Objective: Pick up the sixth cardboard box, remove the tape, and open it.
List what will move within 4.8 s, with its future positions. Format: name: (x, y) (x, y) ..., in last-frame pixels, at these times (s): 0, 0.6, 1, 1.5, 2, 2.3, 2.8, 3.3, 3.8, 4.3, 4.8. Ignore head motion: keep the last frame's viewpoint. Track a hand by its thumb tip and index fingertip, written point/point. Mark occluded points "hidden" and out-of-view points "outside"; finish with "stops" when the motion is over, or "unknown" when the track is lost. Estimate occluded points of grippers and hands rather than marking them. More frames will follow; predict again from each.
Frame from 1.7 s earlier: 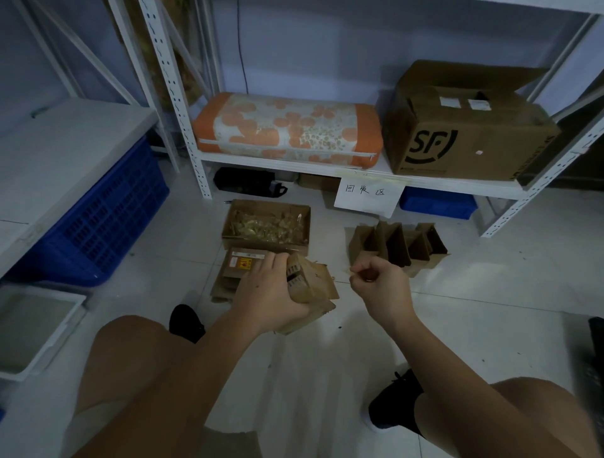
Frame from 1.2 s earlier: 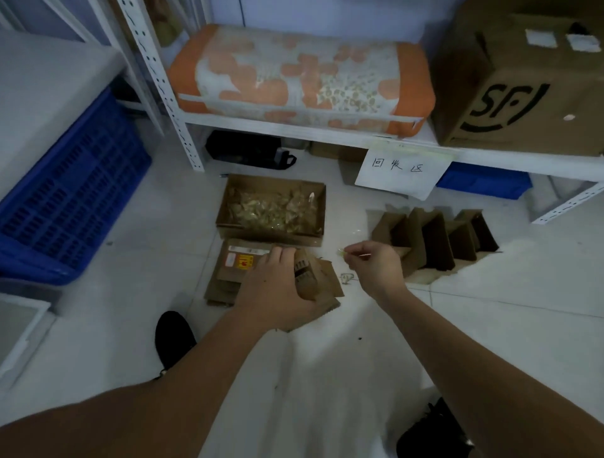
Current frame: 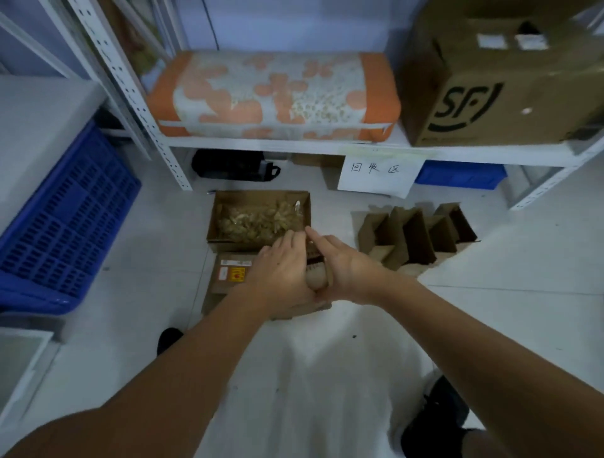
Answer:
small brown cardboard box with striped flap edges: (315, 279) (390, 392) (401, 427) (403, 419) (411, 436) (415, 449) (387, 419) (377, 401) (360, 396) (315, 356) (275, 291)
left hand: (334, 299)/(309, 238) (385, 417)/(387, 308) outside/(397, 333) (373, 431)/(391, 364) outside/(382, 397) outside/(369, 351) (350, 416)/(352, 365) (311, 363)/(282, 310) (296, 369)/(268, 292) (295, 383)/(264, 294) (262, 313)/(244, 264)
right hand: (314, 302)/(311, 227) (404, 432)/(391, 313) outside/(417, 340) (423, 439)/(422, 325) (437, 431)/(435, 329) (428, 456)/(464, 326) (410, 421)/(388, 399) (460, 395)/(489, 328) outside/(423, 326) (346, 410)/(358, 297) (287, 310)/(298, 262)

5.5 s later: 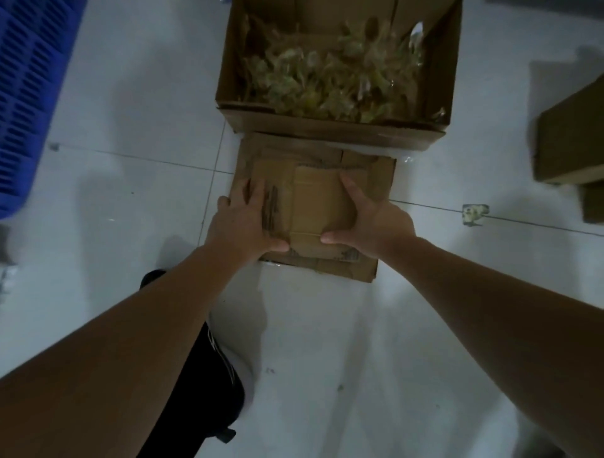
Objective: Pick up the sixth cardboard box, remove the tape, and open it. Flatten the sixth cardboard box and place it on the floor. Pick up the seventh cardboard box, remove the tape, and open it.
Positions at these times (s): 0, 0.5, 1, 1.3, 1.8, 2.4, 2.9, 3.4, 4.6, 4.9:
small brown cardboard box with striped flap edges: (307, 210) (305, 206) (305, 204) (309, 203) (308, 205) (291, 186) stops
small narrow brown cardboard box: (572, 137) (572, 137) (572, 137) (572, 137) (572, 137) (572, 137) (595, 120) (599, 196) hidden hidden
left hand: (290, 247)/(261, 176) (286, 240)/(261, 171) (289, 221)/(260, 166) (291, 222)/(261, 166) (295, 225)/(261, 169) (459, 211)/(438, 156) outside outside unknown
right hand: (320, 237)/(348, 169) (317, 232)/(347, 168) (325, 215)/(346, 164) (326, 213)/(347, 164) (328, 217)/(349, 166) outside outside outside unknown

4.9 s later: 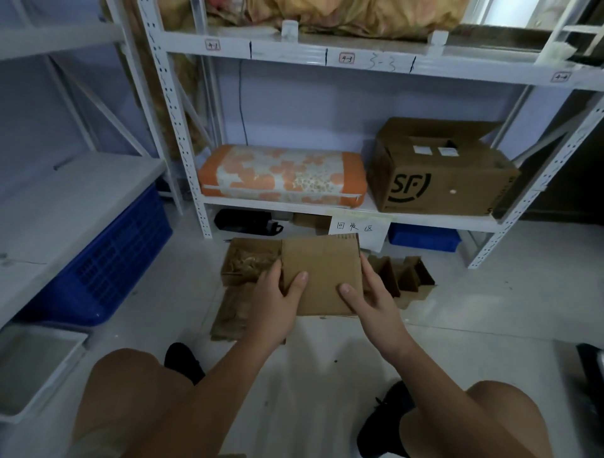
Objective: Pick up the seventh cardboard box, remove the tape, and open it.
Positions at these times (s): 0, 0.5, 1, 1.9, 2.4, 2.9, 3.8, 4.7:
small narrow brown cardboard box: (322, 275) (322, 283) (322, 291) (316, 298) (311, 300) (321, 298) (326, 331) (326, 343)
strip of clear packing tape: hidden hidden hidden hidden (325, 295) (332, 267) (329, 296) (328, 306)
left hand: (304, 270)/(294, 258) (303, 276)/(282, 251) (304, 281)/(289, 261) (290, 268)/(298, 284) (306, 334)/(292, 273) (333, 317)/(303, 275) (323, 314)/(315, 282) (323, 319)/(321, 290)
right hand: (340, 285)/(355, 250) (336, 290)/(346, 258) (354, 280)/(349, 269) (317, 323)/(332, 273) (337, 299)/(353, 265) (320, 288)/(335, 263) (337, 302)/(337, 285) (340, 301)/(341, 304)

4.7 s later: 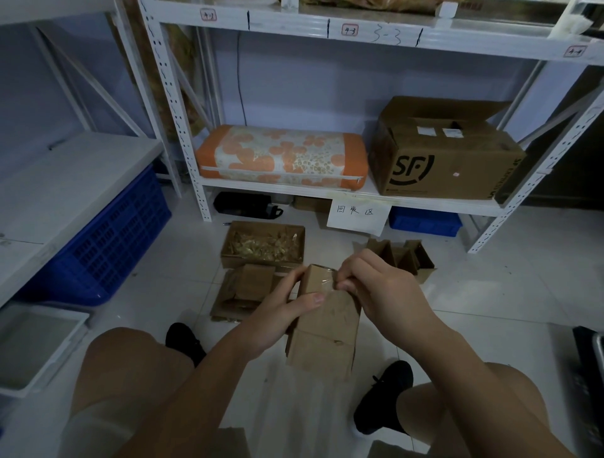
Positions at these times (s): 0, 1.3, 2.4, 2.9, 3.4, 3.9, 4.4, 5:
small narrow brown cardboard box: (325, 321) (341, 326) (323, 300) (317, 299) (319, 293) (314, 291) (320, 290) (308, 300)
strip of clear packing tape: (327, 281) (359, 277) (327, 285) (318, 287) (331, 278) (317, 284) (349, 263) (333, 275)
left hand: (322, 295)/(320, 268) (347, 304)/(344, 259) (331, 335)/(321, 278) (325, 334)/(311, 274) (329, 326)/(311, 271) (330, 320)/(309, 269) (328, 325)/(307, 275) (308, 335)/(291, 284)
right hand: (339, 276)/(340, 280) (367, 265)/(367, 270) (342, 275)/(341, 278) (324, 285)/(312, 285) (336, 272)/(337, 277) (319, 275)/(318, 277) (361, 248)/(360, 252) (325, 285)/(328, 273)

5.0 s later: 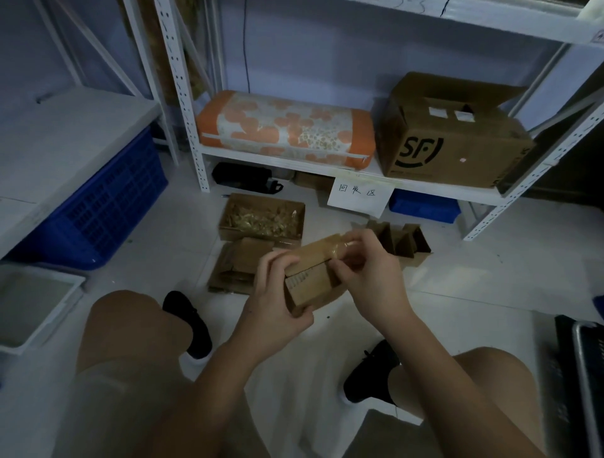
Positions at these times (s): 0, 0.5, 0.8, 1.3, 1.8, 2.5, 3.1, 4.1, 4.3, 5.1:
small narrow brown cardboard box: (316, 275) (307, 271) (304, 266) (301, 271) (300, 281) (295, 275) (277, 229) (264, 214) (266, 214) (298, 245)
strip of clear packing tape: (343, 251) (338, 250) (335, 246) (359, 245) (330, 262) (327, 259) (326, 219) (283, 193) (284, 202) hidden
left hand: (314, 309)/(300, 258) (309, 304)/(291, 250) (307, 300)/(289, 247) (302, 300)/(288, 251) (302, 299)/(288, 252) (297, 297)/(284, 252) (276, 245)/(266, 209) (266, 224)/(252, 206) (267, 226)/(253, 205) (299, 256)/(295, 222)
right hand: (334, 261)/(339, 249) (341, 256)/(334, 250) (339, 253)/(343, 239) (366, 240)/(366, 244) (334, 264)/(328, 255) (330, 262)/(325, 247) (326, 223)/(327, 216) (287, 193)/(285, 191) (287, 201)/(286, 201) (306, 255)/(303, 216)

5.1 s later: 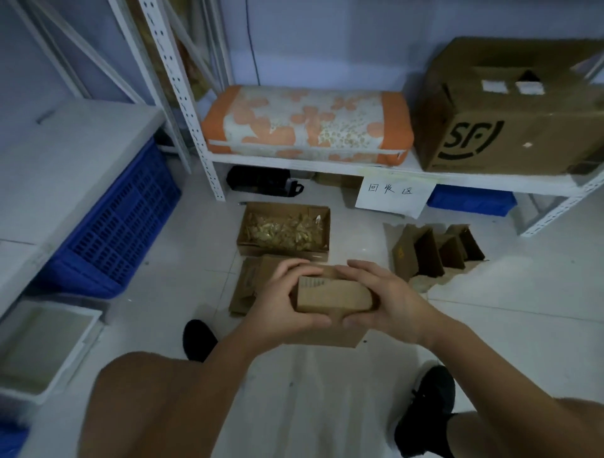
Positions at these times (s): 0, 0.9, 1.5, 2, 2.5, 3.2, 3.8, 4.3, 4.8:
small narrow brown cardboard box: (330, 304) (349, 383) (375, 378) (374, 375) (371, 367) (369, 351) (360, 340) (326, 299) (277, 280)
left hand: (334, 321)/(325, 271) (348, 387)/(333, 327) (370, 402)/(330, 326) (363, 397)/(333, 304) (368, 394)/(323, 287) (328, 341)/(311, 292) (334, 329)/(311, 268) (305, 296)/(290, 255) (276, 286)/(254, 257)
right hand: (343, 319)/(335, 262) (383, 393)/(366, 349) (409, 405)/(408, 320) (412, 453)/(408, 306) (403, 402)/(447, 290) (406, 380)/(422, 306) (379, 358)/(393, 289) (342, 313)/(353, 265) (296, 282)/(298, 265)

